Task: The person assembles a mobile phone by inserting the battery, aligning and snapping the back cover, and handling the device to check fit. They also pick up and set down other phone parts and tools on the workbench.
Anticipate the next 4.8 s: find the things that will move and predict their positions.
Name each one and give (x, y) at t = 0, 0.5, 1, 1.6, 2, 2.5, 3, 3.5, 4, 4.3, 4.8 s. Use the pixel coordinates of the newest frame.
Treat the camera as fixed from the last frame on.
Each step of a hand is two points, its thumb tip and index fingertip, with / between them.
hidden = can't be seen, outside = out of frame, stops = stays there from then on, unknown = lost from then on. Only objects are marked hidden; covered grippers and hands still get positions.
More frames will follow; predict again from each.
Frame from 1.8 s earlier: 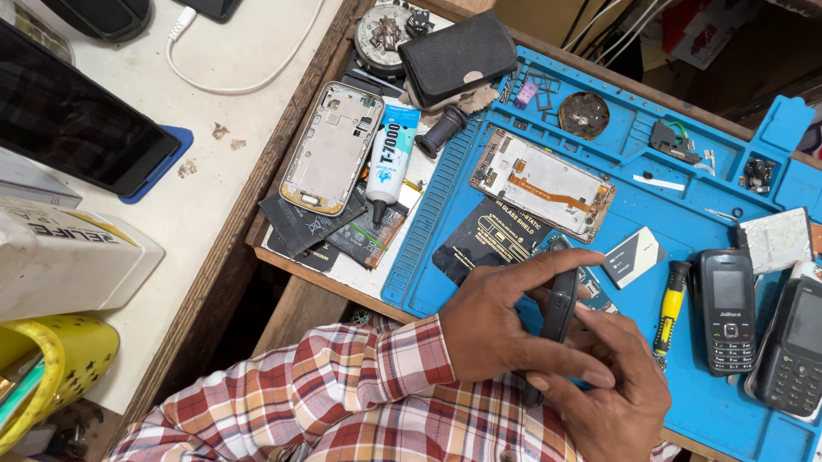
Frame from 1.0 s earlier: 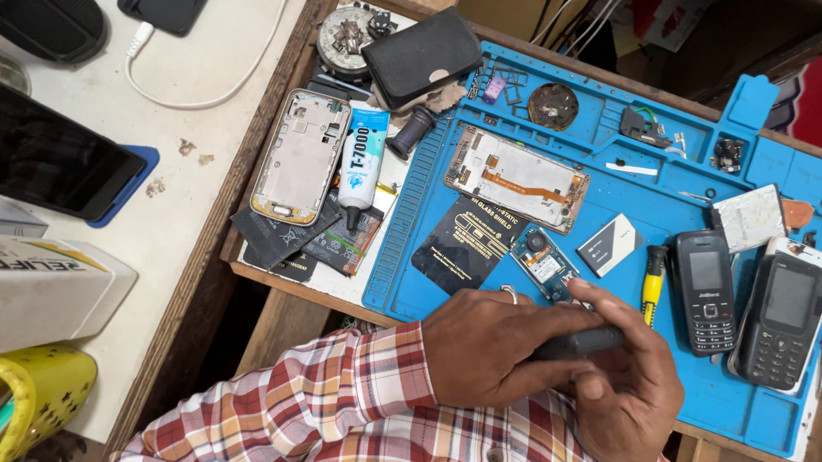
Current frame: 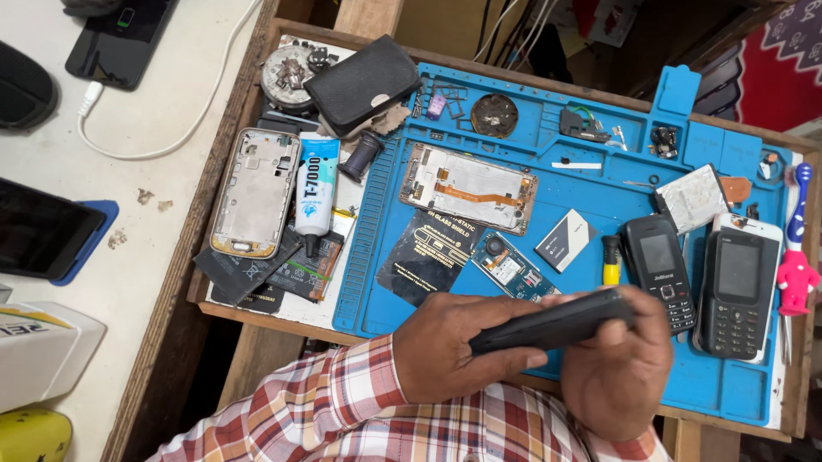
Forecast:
black keypad phone body: (552, 318) (551, 332) (556, 342) (557, 328) (566, 298) (542, 296) (547, 310) (569, 332) (563, 317) (534, 291) (526, 290)
black phone back cover: (555, 326) (552, 339) (557, 348) (558, 334) (571, 302) (550, 299) (554, 311) (576, 337) (567, 319) (535, 291) (527, 290)
left hand: (539, 363)/(543, 318) (535, 370)/(539, 320) (535, 374)/(536, 331) (533, 368)/(545, 313) (530, 353)/(553, 284) (532, 368)/(540, 259) (533, 381)/(549, 259) (526, 402)/(568, 311) (536, 358)/(565, 310) (504, 281)/(527, 302) (491, 265)/(521, 294)
right hand: (619, 331)/(614, 293) (585, 346)/(595, 316) (575, 356)/(587, 326) (576, 343)/(597, 315) (556, 328)/(626, 246) (544, 337)/(582, 259) (545, 357)/(576, 266) (559, 373)/(549, 306) (546, 332)/(557, 286) (592, 314)/(557, 270) (554, 327)/(551, 277)

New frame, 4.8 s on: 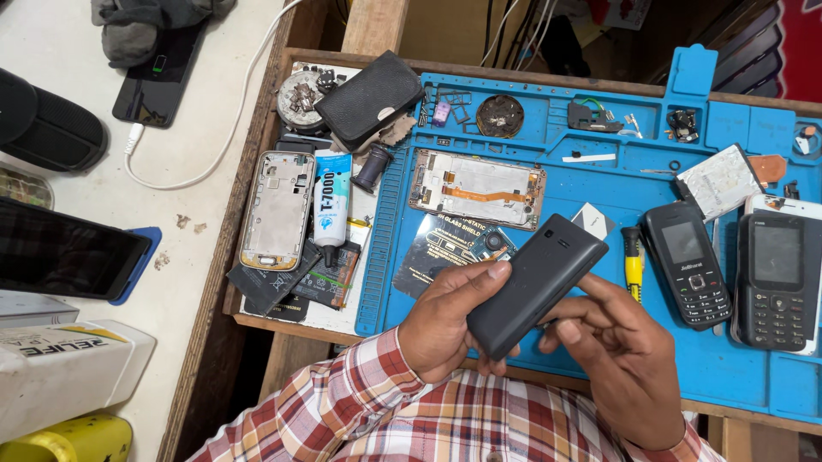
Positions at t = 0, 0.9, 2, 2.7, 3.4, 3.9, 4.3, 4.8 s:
black keypad phone body: (536, 286) (548, 318) (552, 322) (573, 317) (521, 303) (503, 292) (486, 287) (477, 284)
black phone back cover: (537, 286) (548, 326) (552, 327) (573, 322) (524, 304) (512, 292) (538, 276) (557, 275)
left hand: (495, 263)/(531, 291) (526, 339)/(526, 298) (528, 343)/(533, 309) (521, 340)/(527, 300) (515, 344)/(516, 243) (511, 317)/(508, 236) (500, 297)/(496, 233) (454, 246)/(490, 221)
right hand: (567, 323)/(563, 272) (566, 338)/(593, 304) (573, 340)/(580, 310) (599, 334)/(604, 301) (585, 306)/(542, 281) (525, 365)/(538, 292) (547, 353)/(563, 289) (626, 324)/(578, 288)

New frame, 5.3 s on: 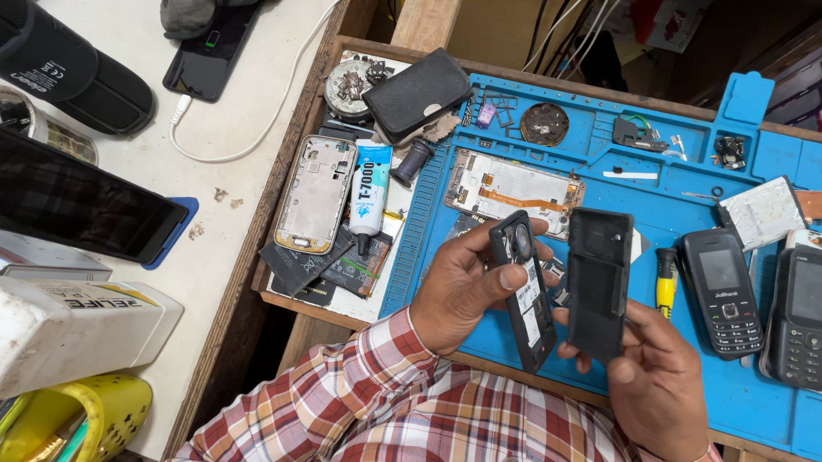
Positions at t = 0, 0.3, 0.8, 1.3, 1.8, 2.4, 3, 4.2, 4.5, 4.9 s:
black keypad phone body: (523, 291) (521, 285) (493, 278) (493, 274) (505, 273) (525, 292) (524, 291) (533, 305) (534, 306) (541, 307)
black phone back cover: (597, 284) (613, 292) (629, 302) (619, 305) (617, 305) (588, 293) (559, 298) (564, 312) (565, 310) (552, 305)
left hand: (519, 268)/(540, 227) (502, 261)/(547, 220) (445, 211)/(530, 239) (447, 205)/(534, 235) (464, 218)/(534, 229) (512, 280)/(543, 230) (526, 321)/(532, 236) (532, 334)/(540, 249) (533, 336)/(540, 253) (534, 332)/(540, 246)
right hand: (620, 358)/(605, 293) (594, 374)/(600, 308) (617, 378)/(615, 304) (646, 380)/(630, 309) (651, 376)/(626, 308) (572, 367)/(602, 307) (560, 361)/(584, 314) (571, 374)/(598, 330) (572, 373)/(597, 327) (547, 375)/(577, 321)

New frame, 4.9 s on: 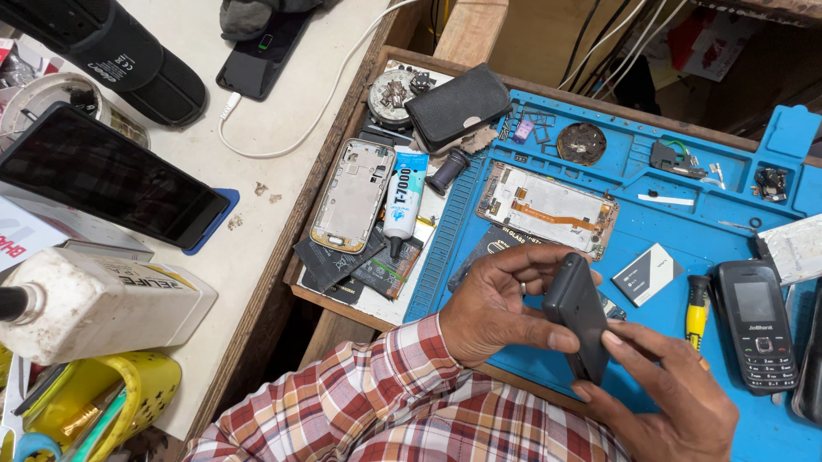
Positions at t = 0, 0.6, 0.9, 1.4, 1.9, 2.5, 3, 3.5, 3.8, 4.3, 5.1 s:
black keypad phone body: (573, 321) (593, 335) (606, 360) (602, 361) (596, 337) (615, 355) (616, 355) (631, 348) (630, 355) (630, 340) (618, 341)
black phone back cover: (584, 320) (595, 338) (607, 365) (601, 366) (595, 341) (613, 360) (615, 359) (630, 352) (630, 359) (629, 345) (617, 346)
left hand: (568, 344)/(578, 260) (581, 313)/(608, 302) (602, 356)/(617, 329) (602, 373)/(626, 338) (577, 307)/(598, 296) (590, 368)/(609, 334) (599, 362)/(610, 336) (595, 350)/(609, 314) (608, 364)/(626, 332) (603, 349)/(609, 320) (600, 364)/(611, 322)
right hand: (573, 390)/(608, 338) (617, 371)/(645, 339) (641, 377)/(646, 339) (623, 390)/(653, 359) (592, 366)/(629, 342) (609, 372)/(638, 347) (608, 365)/(639, 346) (632, 369)/(655, 344) (617, 366)/(635, 338) (637, 359)/(647, 327) (680, 364)/(664, 334)

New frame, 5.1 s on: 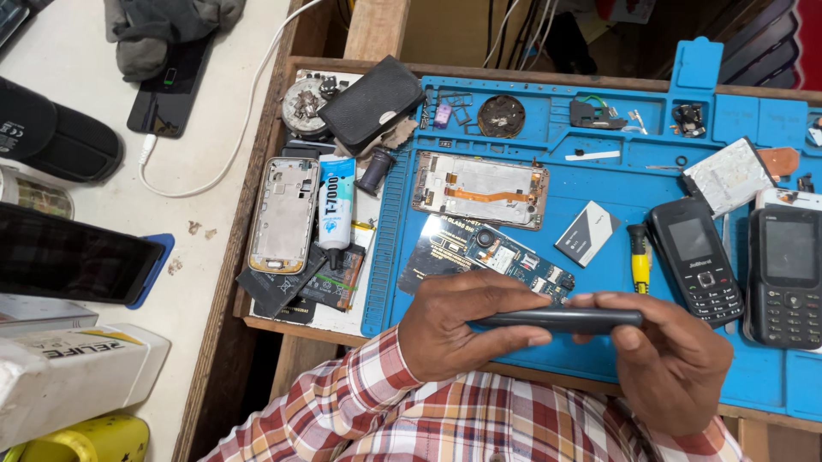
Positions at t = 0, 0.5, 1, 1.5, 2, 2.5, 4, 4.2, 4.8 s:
black keypad phone body: (559, 317) (585, 328) (599, 309) (563, 344) (544, 328) (547, 333) (540, 317) (519, 300) (549, 315)
black phone back cover: (559, 322) (585, 333) (603, 317) (568, 342) (544, 332) (547, 337) (542, 320) (532, 299) (549, 326)
left hand: (537, 346)/(544, 302) (530, 350)/(519, 316) (539, 330)/(546, 301) (534, 355)/(551, 314) (530, 356)/(543, 311) (538, 352)/(543, 320) (519, 316)/(507, 243) (527, 312)/(515, 221) (528, 346)/(551, 296)
right hand: (623, 326)/(608, 299) (662, 344)/(639, 315) (640, 322)/(663, 291) (548, 352)/(578, 318) (553, 349)/(566, 315) (554, 344)/(569, 317) (545, 355)/(562, 314) (540, 355)/(552, 320) (620, 317)/(623, 316)

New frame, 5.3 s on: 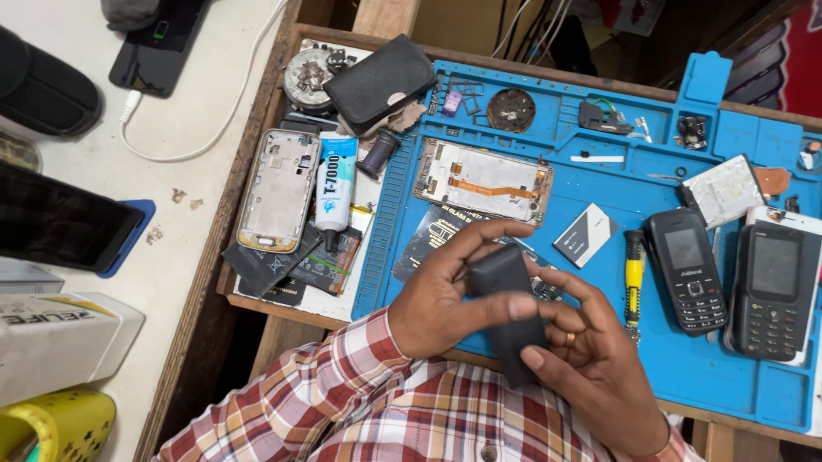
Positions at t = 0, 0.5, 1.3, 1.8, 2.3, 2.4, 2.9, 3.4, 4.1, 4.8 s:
black keypad phone body: (509, 316) (535, 312) (522, 314) (519, 303) (535, 312) (536, 313) (524, 315) (562, 317) (541, 344) (547, 330)
black phone back cover: (511, 316) (543, 312) (526, 313) (523, 304) (536, 314) (537, 315) (530, 317) (563, 322) (540, 349) (547, 334)
yellow and black screwdriver: (633, 276) (633, 276) (633, 276) (633, 276) (633, 276) (633, 276) (633, 276) (633, 276) (633, 276) (720, 346)
left hand: (525, 308)/(529, 237) (521, 286)/(529, 219) (534, 304)/(539, 239) (535, 309)/(533, 250) (533, 327)/(544, 267) (533, 325)/(546, 264) (538, 309)/(546, 221) (534, 347)/(550, 296) (512, 364)/(522, 330) (526, 355)/(530, 325)
right hand: (534, 353)/(546, 275) (562, 325)/(525, 274) (538, 327)/(522, 278) (538, 345)/(528, 287) (546, 348)/(548, 287) (545, 352)/(552, 289) (548, 343)/(539, 279) (558, 340)/(639, 280) (673, 357)/(630, 306) (749, 360)/(755, 343)

